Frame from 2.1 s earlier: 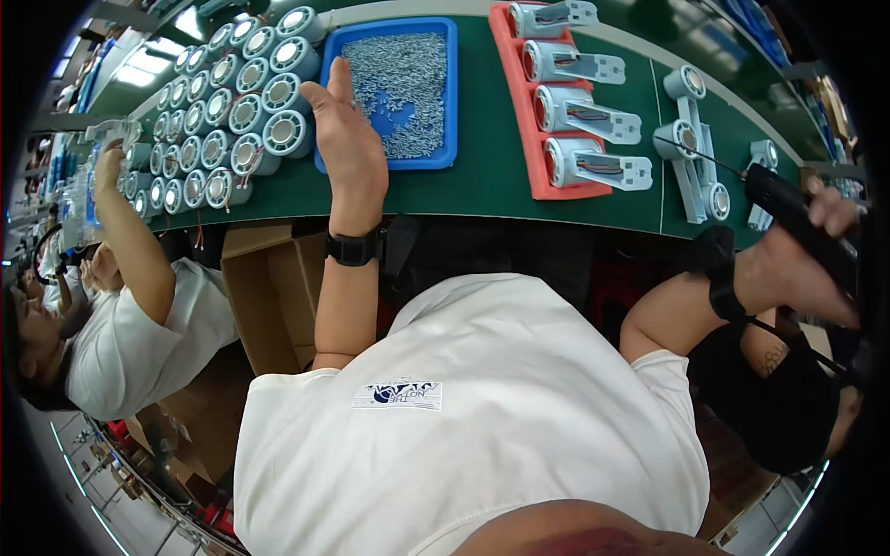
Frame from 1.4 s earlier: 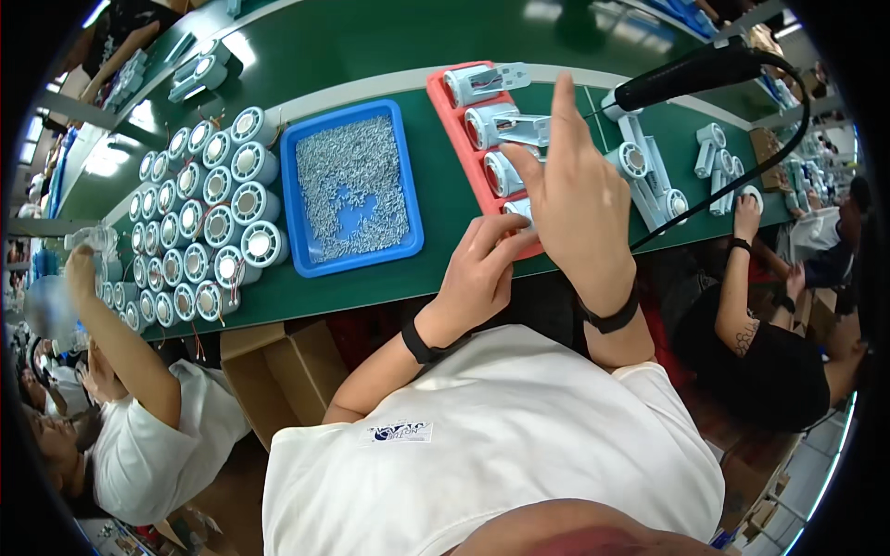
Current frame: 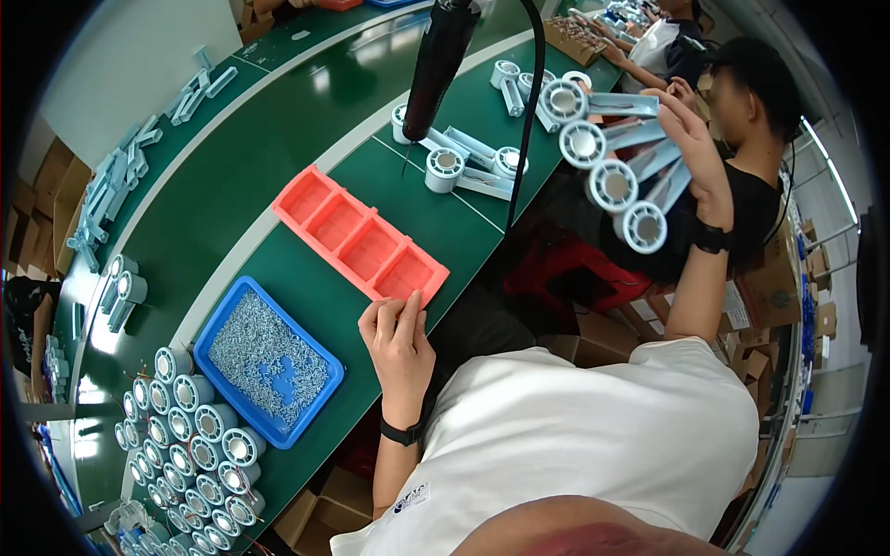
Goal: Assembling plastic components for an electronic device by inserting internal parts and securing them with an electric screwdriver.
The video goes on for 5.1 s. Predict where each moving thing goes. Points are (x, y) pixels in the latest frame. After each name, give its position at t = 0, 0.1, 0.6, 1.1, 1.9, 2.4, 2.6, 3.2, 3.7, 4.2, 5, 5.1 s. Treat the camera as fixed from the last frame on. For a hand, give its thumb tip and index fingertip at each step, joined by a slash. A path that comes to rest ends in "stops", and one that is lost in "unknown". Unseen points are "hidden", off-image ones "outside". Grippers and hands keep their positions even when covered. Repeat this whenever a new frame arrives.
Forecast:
red four-slot tray: hidden hidden (359, 241) (362, 257) (346, 297) stops
bunch of four assembled light-blue fans: (622, 156) (579, 125) (510, 96) (520, 83) (504, 91) stops
light-blue cylindrical fan head: (171, 363) (171, 363) (171, 363) (171, 363) (171, 363) (170, 356) (173, 358) (351, 338) (304, 230) (294, 244) stops
light-blue cylindrical fan head: (242, 445) (242, 445) (242, 445) (242, 445) (242, 445) (242, 445) (242, 445) (242, 445) (246, 441) (264, 424) (327, 270) (327, 271)
right hand: (652, 115)/(634, 101) (618, 96)/(608, 86) (539, 100)/(537, 99) (551, 82)/(548, 82) (453, 217)/(441, 194) (424, 269)/(410, 253) (418, 260)/(404, 249) (375, 356)/(310, 305) (315, 239)/(296, 203) (327, 264)/(294, 203) (349, 279)/(325, 238) (352, 280)/(329, 238)

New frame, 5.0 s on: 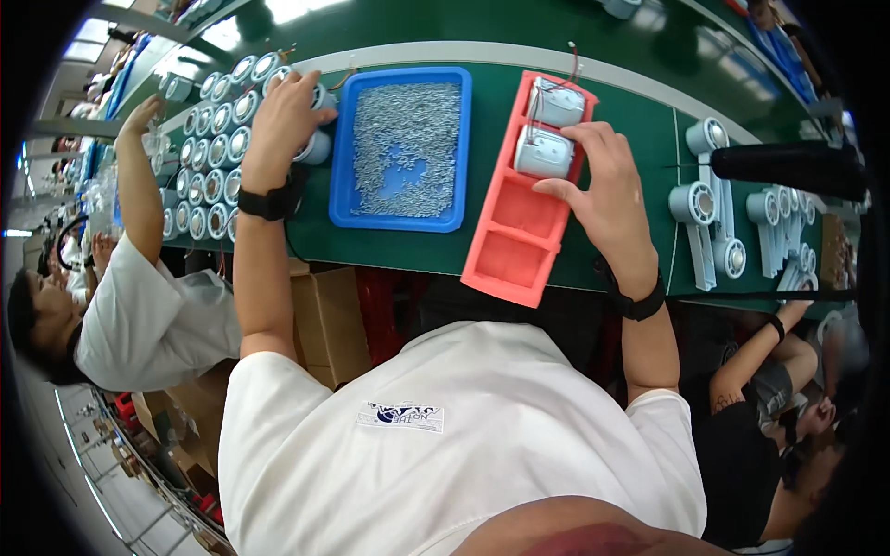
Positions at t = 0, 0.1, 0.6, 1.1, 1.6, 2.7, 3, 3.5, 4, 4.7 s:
red four-slot tray: (528, 192) (528, 192) (528, 192) (528, 192) (528, 192) (528, 192) (536, 192) (539, 195) (539, 185) (551, 182)
light-blue cylindrical fan head: (320, 101) (316, 97) (532, 205) (547, 218) (537, 208) (544, 209) (544, 209) (544, 209) (543, 207) (536, 180)
light-blue cylindrical fan head: (311, 146) (311, 146) (311, 146) (311, 146) (311, 146) (556, 272) (529, 275) (520, 302) (512, 261) (512, 261)
left hand: (332, 107)/(320, 72) (326, 105)/(315, 68) (519, 233)/(537, 182) (533, 243)/(544, 197) (532, 239)/(538, 189) (512, 296)/(534, 283) (519, 306)/(501, 265) (521, 295)/(504, 270) (517, 289)/(509, 266) (520, 299)/(513, 266)
right hand: (547, 179)/(570, 131) (548, 183)/(572, 135) (572, 195)/(590, 145) (564, 187)/(574, 138) (563, 168)/(562, 124) (546, 309)/(556, 237) (540, 291)/(544, 247) (554, 285)/(567, 236) (558, 228)/(569, 182) unknown

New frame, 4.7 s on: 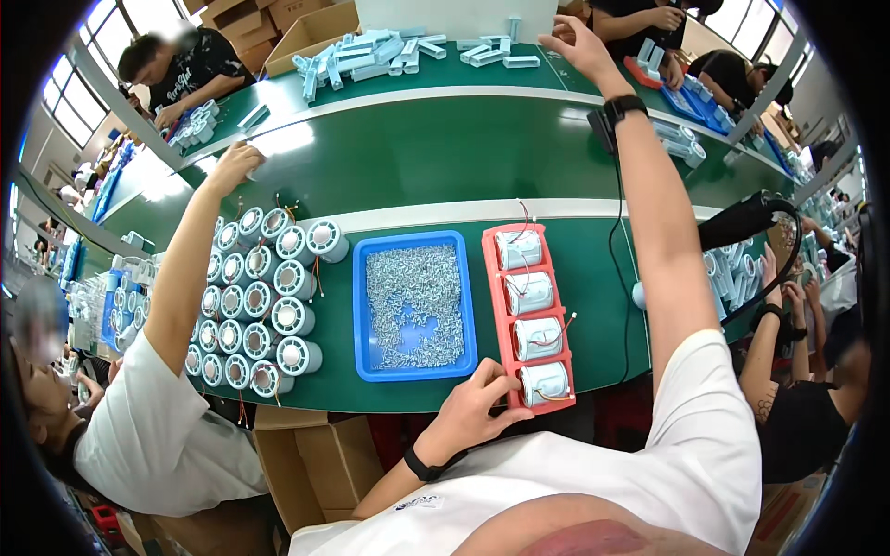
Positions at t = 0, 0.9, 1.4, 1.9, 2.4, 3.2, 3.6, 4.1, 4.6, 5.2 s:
red four-slot tray: (530, 317) (504, 319) stops
light-blue plastic handle shell: hidden hidden hidden hidden (516, 115) (553, 129) (536, 156) (573, 230) (592, 205) (571, 256)
left hand: (527, 415)/(514, 391) (501, 393)/(496, 389) (493, 430)/(502, 406) (511, 394)/(511, 371) (524, 392)/(529, 372) (532, 387)/(515, 370) (526, 402)/(504, 390) (520, 427)/(502, 408) (485, 305)/(474, 278) (482, 237)/(488, 228)
right hand: (530, 48)/(545, 20) (446, 54)/(465, 44) (432, 63)/(444, 44) (480, 86)/(476, 69) (498, 94)/(500, 78) (540, 145)/(544, 115) (536, 170)/(532, 135) (571, 241)/(568, 202) (590, 202)/(580, 189) (576, 239)/(549, 220)

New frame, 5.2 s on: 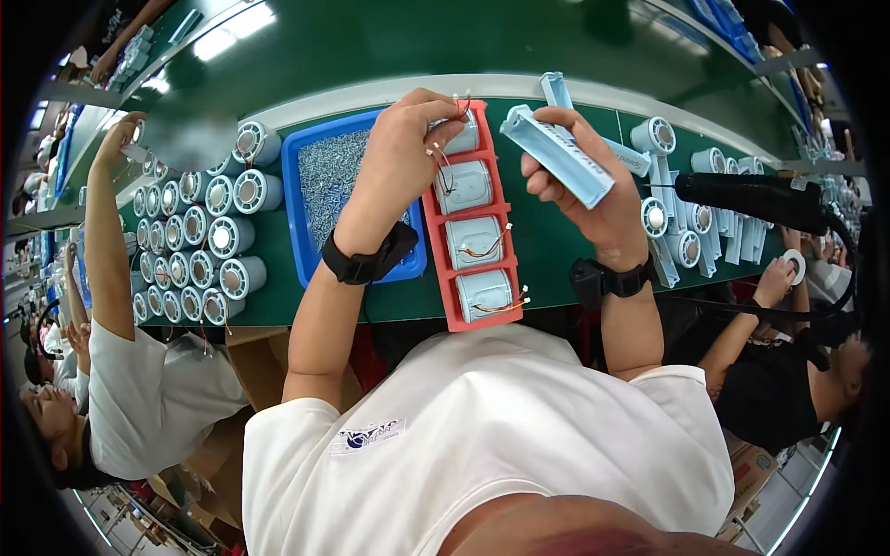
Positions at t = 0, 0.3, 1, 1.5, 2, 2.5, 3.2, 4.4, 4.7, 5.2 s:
light-blue plastic handle shell: (559, 156) (551, 95) (476, 77) (468, 104) (459, 98) (465, 103) stops
light-blue plastic handle shell: (556, 92) (556, 92) (556, 92) (556, 92) (560, 100) (563, 107) (527, 170) (503, 168) (501, 185) (493, 186)
left hand: (446, 116)/(455, 104) (457, 117)/(465, 109) (455, 129)/(448, 107) (461, 146)/(450, 102) (466, 148)/(457, 107) (410, 230)/(398, 192) (471, 173)/(480, 161) (468, 206)/(458, 168) (463, 205)/(453, 160) (470, 202)/(460, 165)
right hand: (569, 136)/(536, 104) (550, 118)/(525, 94) (476, 113)/(475, 87) (485, 126)/(474, 100) (478, 117)/(470, 94) (569, 122)/(580, 91) (522, 189)/(532, 148) (500, 190)/(491, 149) (498, 189)/(483, 164) (509, 189)/(480, 169)

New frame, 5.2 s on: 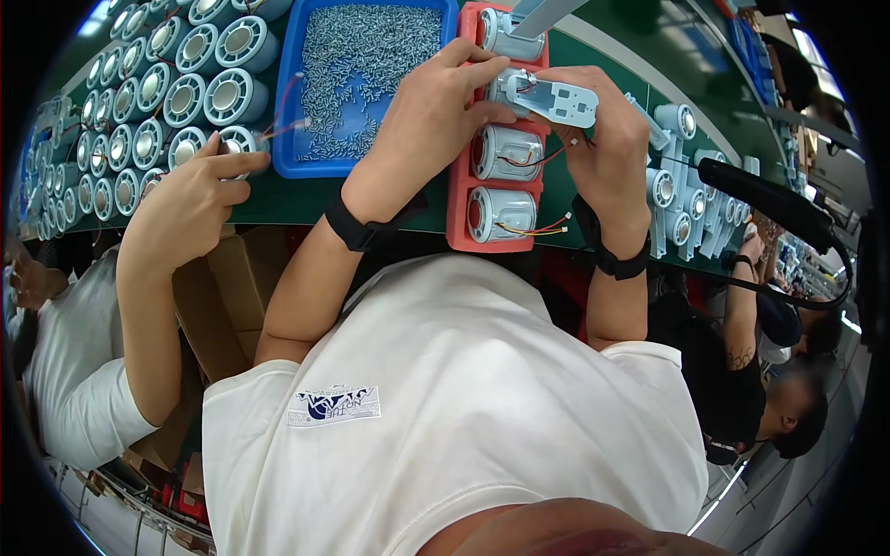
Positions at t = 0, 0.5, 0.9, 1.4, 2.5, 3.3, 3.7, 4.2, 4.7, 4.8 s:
light-blue plastic handle shell: hidden (644, 150) (644, 150) hidden hidden (631, 127) (646, 130) (672, 205) (642, 209) (637, 212)
left hand: (505, 112)/(508, 71) (509, 105)/(483, 109) (502, 111)/(483, 103) (505, 110)/(488, 100) (506, 107)/(490, 86) (479, 193)/(481, 152) (521, 169)/(531, 155) (481, 114)/(497, 113) (521, 146)/(525, 146) (526, 143)/(533, 141)
right hand: (559, 110)/(546, 79) (539, 112)/(544, 93) (552, 112)/(546, 79) (557, 115)/(549, 89) (552, 107)/(545, 82) (618, 136)/(636, 114) (623, 147)/(650, 130) (639, 167)/(643, 115) (663, 193)/(627, 143) (656, 191)/(614, 142)

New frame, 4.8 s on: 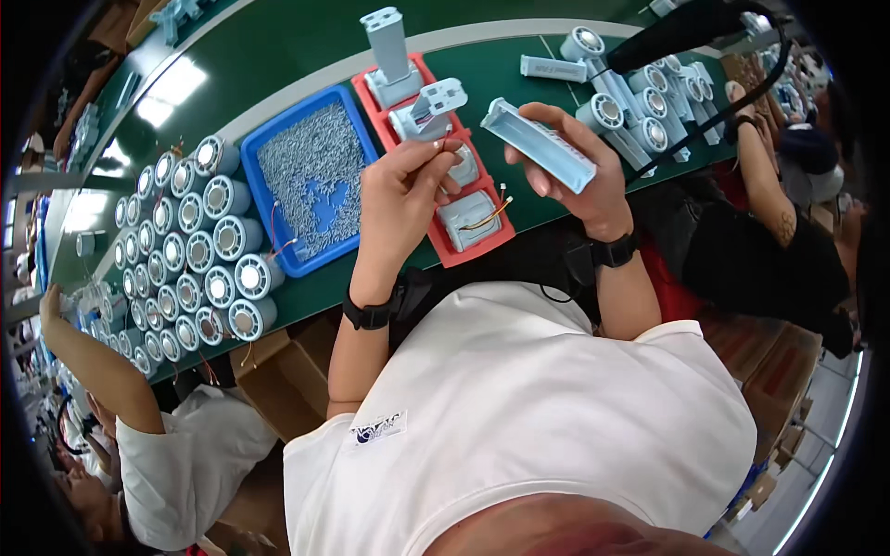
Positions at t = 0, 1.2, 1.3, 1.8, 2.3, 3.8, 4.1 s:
light-blue cylindrical fan head: (460, 167) (445, 167) (445, 167) (449, 166) (440, 171) stops
light-blue plastic handle shell: (540, 145) (461, 173) (463, 172) (443, 174) (453, 171) stops
light-blue plastic handle shell: (553, 68) (553, 68) (553, 68) (553, 68) (539, 67) (547, 161) (532, 148)
left hand: (448, 155)/(455, 151) (448, 192)/(424, 150) (450, 193)/(425, 150) (446, 186)/(427, 147) (470, 241)/(449, 206) (479, 229)/(491, 217) (478, 231)/(494, 219)
right hand: (572, 117)/(516, 105) (470, 175)/(448, 146) (480, 174)/(457, 145) (474, 169)/(449, 151) (542, 113)/(540, 78) (528, 216)/(514, 162) (526, 187)/(509, 152)

